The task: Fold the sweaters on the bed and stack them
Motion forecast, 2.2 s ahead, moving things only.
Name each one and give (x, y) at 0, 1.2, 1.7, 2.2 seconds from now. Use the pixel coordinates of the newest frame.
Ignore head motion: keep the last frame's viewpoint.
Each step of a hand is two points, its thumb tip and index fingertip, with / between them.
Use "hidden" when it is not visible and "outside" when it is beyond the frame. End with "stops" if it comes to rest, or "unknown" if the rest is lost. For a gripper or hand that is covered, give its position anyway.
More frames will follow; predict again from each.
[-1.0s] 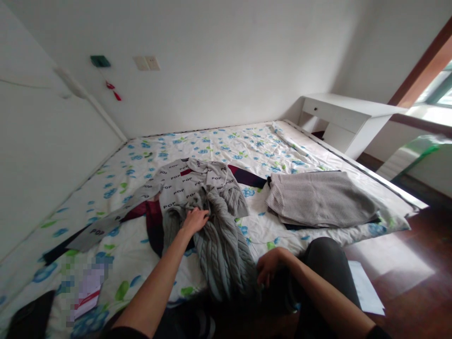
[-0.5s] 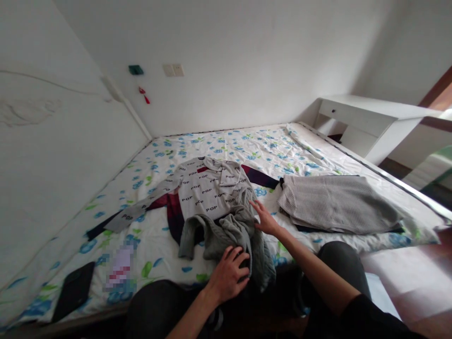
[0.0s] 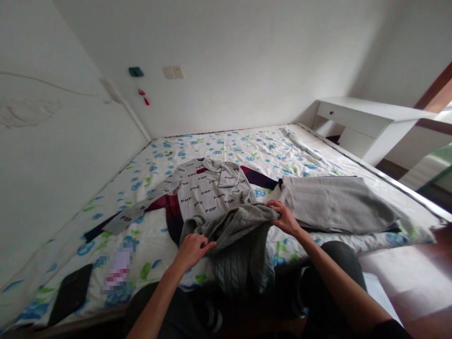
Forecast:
grey cable-knit sweater: (237, 241) (227, 196) (230, 214) (233, 228)
right hand: (268, 220)/(266, 218) (344, 152)/(342, 145) unknown

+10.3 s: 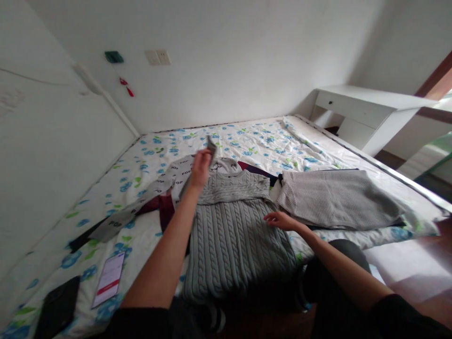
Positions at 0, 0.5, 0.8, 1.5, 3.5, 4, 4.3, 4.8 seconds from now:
left hand: (221, 163)/(225, 158) (198, 213)/(195, 203) (198, 214)/(192, 212) (192, 219)/(189, 219) (202, 280)/(205, 265) unknown
right hand: (269, 226)/(264, 223) (268, 216)/(264, 213) (267, 193)/(267, 189) (265, 193)/(268, 191) (287, 260)/(292, 250) (292, 241)/(300, 238) (274, 201)/(277, 201) (261, 167)/(260, 167)

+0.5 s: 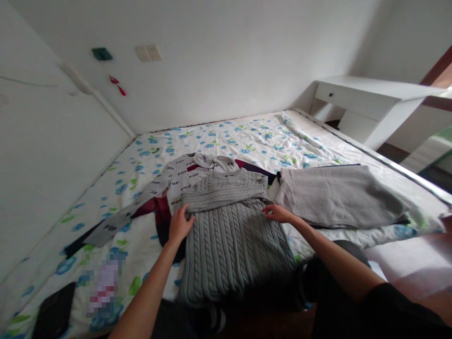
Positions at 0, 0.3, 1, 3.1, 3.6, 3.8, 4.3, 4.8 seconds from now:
left hand: (193, 215)/(190, 205) (194, 215)/(188, 213) (188, 221)/(186, 220) (197, 285)/(201, 268) unknown
right hand: (266, 216)/(262, 213) (264, 192)/(265, 188) (263, 192)/(266, 189) (285, 262)/(290, 251) (291, 241)/(299, 238) (272, 200)/(275, 200) (259, 165)/(258, 164) (248, 168)/(247, 167)

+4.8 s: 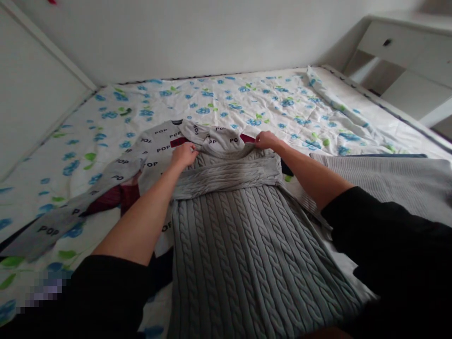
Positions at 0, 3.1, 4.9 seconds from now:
grey cable-knit sweater: (244, 245) (237, 225) (229, 230)
left hand: (197, 154)/(195, 151) (174, 254)/(180, 225) (154, 261)/(151, 250)

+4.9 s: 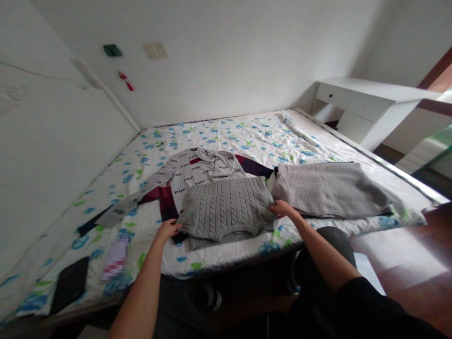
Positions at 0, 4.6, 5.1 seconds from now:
grey cable-knit sweater: (226, 211) (234, 225) (234, 223)
left hand: (183, 222)/(180, 218) (198, 249)/(194, 245) (192, 218)/(188, 219)

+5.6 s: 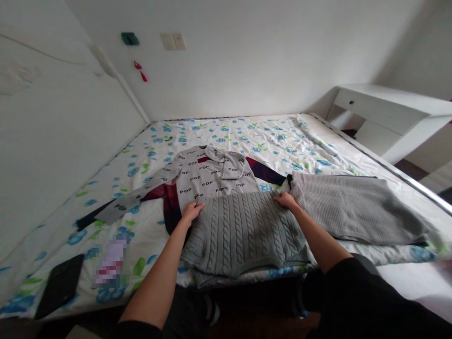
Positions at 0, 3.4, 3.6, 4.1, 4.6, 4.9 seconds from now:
grey cable-knit sweater: (244, 234) (356, 208) stops
grey POP-print sweater: (210, 176) (210, 176) (210, 176) (212, 186) (216, 207) (229, 252)
left hand: (207, 203)/(203, 205) (206, 226)/(206, 222) (195, 225)/(193, 213) (190, 225)/(194, 218) (227, 276)/(224, 273) (233, 324)/(237, 316)
right hand: (274, 197)/(279, 197) (343, 200)/(338, 197) (283, 239)/(277, 235) (283, 246)/(277, 241) (276, 247)/(275, 242) (274, 241)/(279, 244)

